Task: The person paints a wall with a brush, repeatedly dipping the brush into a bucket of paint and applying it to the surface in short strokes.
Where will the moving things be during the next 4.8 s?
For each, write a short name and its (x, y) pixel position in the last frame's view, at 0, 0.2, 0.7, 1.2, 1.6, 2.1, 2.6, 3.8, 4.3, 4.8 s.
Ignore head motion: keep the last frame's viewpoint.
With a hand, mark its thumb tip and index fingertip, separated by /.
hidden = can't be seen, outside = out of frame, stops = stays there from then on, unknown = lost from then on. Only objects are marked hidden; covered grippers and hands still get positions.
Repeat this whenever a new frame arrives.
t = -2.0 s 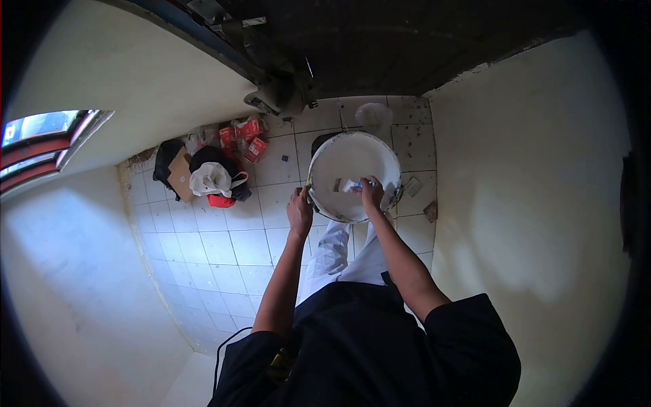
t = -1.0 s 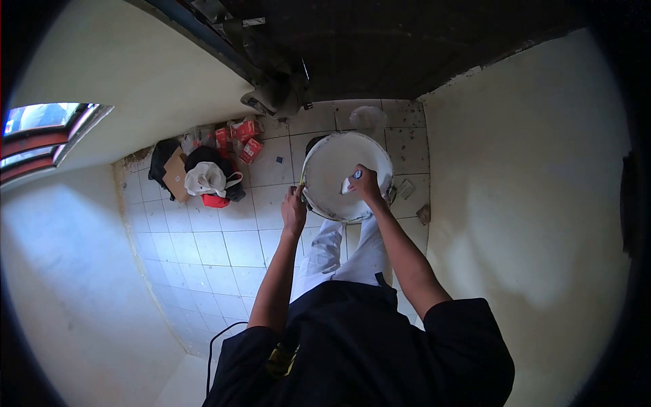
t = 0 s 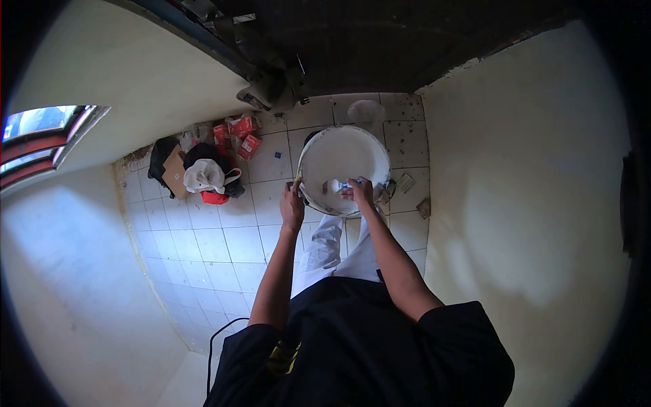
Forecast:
paintbrush with blue and white handle: (343, 185) (342, 184) (341, 181) (358, 173) (356, 184) (359, 184) (375, 189) hidden hidden hidden
left hand: (302, 198)/(300, 180) (301, 196)/(300, 179) (298, 196)/(300, 180) (298, 188)/(300, 179) (303, 191)/(302, 181) (319, 190)/(308, 171) (336, 164)/(331, 155) (499, 192)/(501, 191) (515, 193)/(517, 192) (527, 195)/(527, 196)
right hand: (348, 178)/(349, 181) (346, 176)/(347, 177) (343, 180)/(345, 179) (361, 181)/(365, 178) (358, 185)/(361, 184) (360, 188)/(364, 187) (386, 194)/(388, 193) unknown

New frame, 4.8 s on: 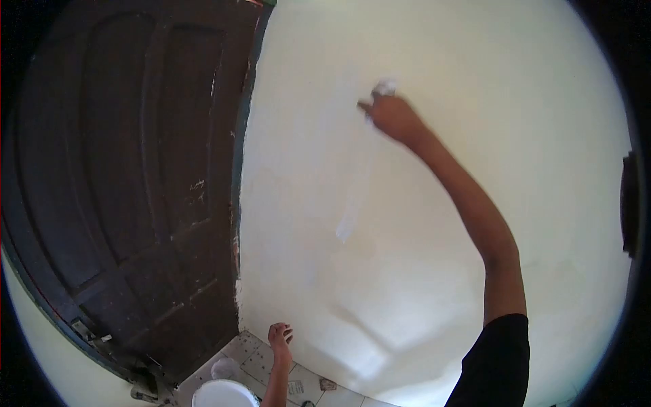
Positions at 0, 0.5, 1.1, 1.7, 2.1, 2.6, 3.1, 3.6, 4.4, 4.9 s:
paintbrush with blue and white handle: (380, 96) (375, 98) (359, 124) (334, 198) (390, 100) (350, 204) (328, 277) (354, 207) (329, 249) (293, 305)
left hand: (283, 327)/(284, 327) (285, 327)/(285, 325) (280, 324)/(281, 323) (282, 326)/(284, 325) (291, 323)/(292, 322) (294, 321)/(296, 321) (289, 321)/(292, 320) (291, 326)/(293, 325) (275, 332)/(277, 331) (264, 350)/(266, 348)
right hand: (376, 114)/(362, 104) (376, 92)/(365, 83) (361, 120)/(351, 115) (341, 194)/(330, 188) (384, 121)/(375, 110) (355, 209)/(346, 201) (324, 294)/(321, 292) (346, 223)/(344, 219) (319, 267)/(317, 265) (293, 307)/(288, 303)

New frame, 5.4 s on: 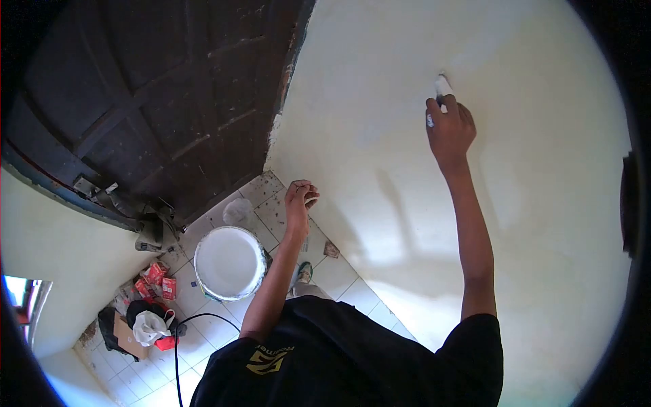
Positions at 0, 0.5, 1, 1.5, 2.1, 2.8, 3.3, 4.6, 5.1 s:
paintbrush with blue and white handle: (441, 94) (375, 128) (430, 95) (451, 91) (407, 149) (404, 137) (415, 102) (455, 74) (427, 106)
left hand: (306, 187)/(309, 185) (319, 189)/(322, 187) (333, 182)/(334, 179) (344, 177)/(344, 175) (372, 187)/(371, 187) (385, 185)/(383, 184) (374, 195)/(375, 196) (349, 187)/(351, 188) (348, 191)/(348, 190)
right hand: (433, 110)/(430, 102) (378, 136)/(368, 126) (400, 114)/(404, 111) (454, 98)/(448, 86) (388, 156)/(387, 154) (376, 154)/(380, 155) (417, 111)/(412, 100) (457, 73)/(456, 66) (411, 128)/(409, 121)

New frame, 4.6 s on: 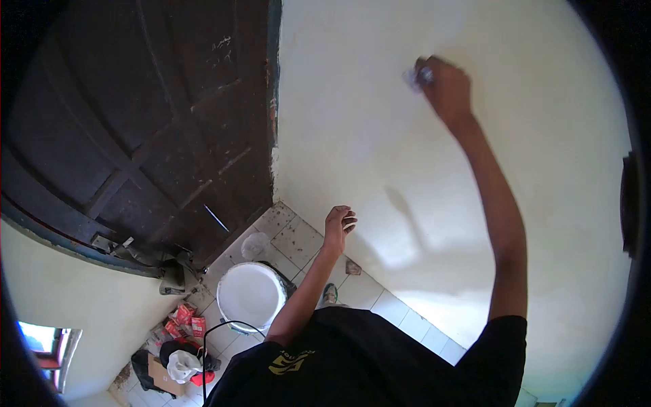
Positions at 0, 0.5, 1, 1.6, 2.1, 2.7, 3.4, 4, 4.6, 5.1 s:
paintbrush with blue and white handle: (419, 76) (402, 115) outside outside outside outside (458, 49) (414, 116) (314, 212) (254, 293)
left hand: (346, 210)/(348, 210) (345, 214)/(346, 213) (344, 213)/(346, 213) (336, 209)/(338, 208) (321, 206)/(323, 206) (295, 212)/(297, 211) (294, 225)/(294, 224) (299, 239)/(301, 237) (255, 258)/(257, 257) (223, 316)/(221, 314)
right hand: (420, 74)/(418, 67) (391, 141)/(388, 135) outside unknown

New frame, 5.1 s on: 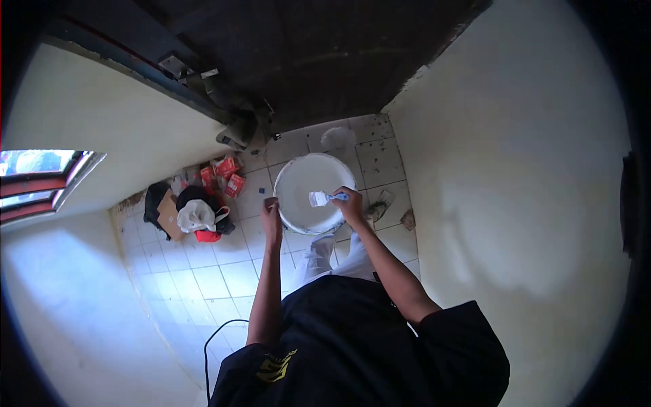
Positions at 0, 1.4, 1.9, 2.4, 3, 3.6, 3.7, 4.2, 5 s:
paintbrush with blue and white handle: (328, 198) (369, 176) (602, 106) (593, 70) hidden (581, 76) (589, 65) hidden hidden
left hand: (277, 203)/(276, 199) (281, 193)/(281, 189) (371, 140)/(373, 139) (414, 130)/(417, 130) (402, 113)/(405, 111) (414, 116)/(417, 114) (413, 118)/(416, 116) (416, 115)/(419, 114) (403, 106)/(408, 107)
right hand: (334, 200)/(336, 196) (374, 176)/(377, 182) (604, 117)/(609, 113) unknown

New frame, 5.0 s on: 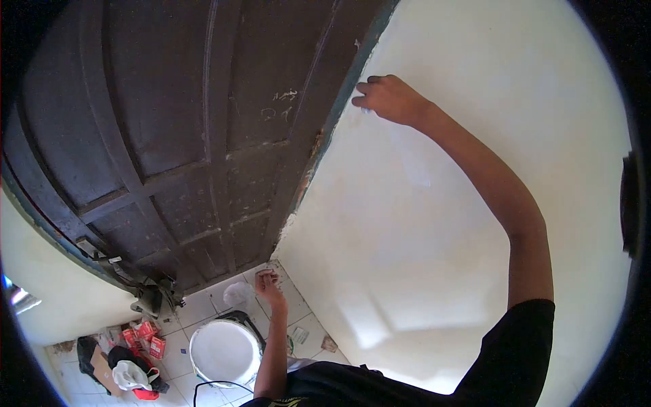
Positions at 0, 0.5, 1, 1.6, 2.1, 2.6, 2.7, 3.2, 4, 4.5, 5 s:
paintbrush with blue and white handle: (368, 105) (418, 201) (354, 107) (343, 104) (339, 138) (352, 98) (350, 119) (399, 69) (427, 178) (415, 228) (459, 157)
left hand: (267, 275)/(270, 275) (279, 272)/(281, 271) (274, 277)/(277, 277) (262, 274)/(265, 273) (270, 279)/(274, 280) (273, 281)/(276, 280) (275, 281)/(278, 281) (282, 278)/(286, 277) (286, 287)/(290, 289) (304, 299)/(309, 300) (320, 310)/(324, 312)
right hand: (375, 101)/(369, 102) (417, 230)/(416, 231) (364, 110)/(352, 110) (340, 112)/(331, 106) (315, 148)/(314, 145) (337, 113)/(332, 106) (331, 138)/(326, 132) (386, 87)/(374, 76) (432, 183)/(422, 182) (391, 257)/(396, 256) (432, 181)/(429, 175)

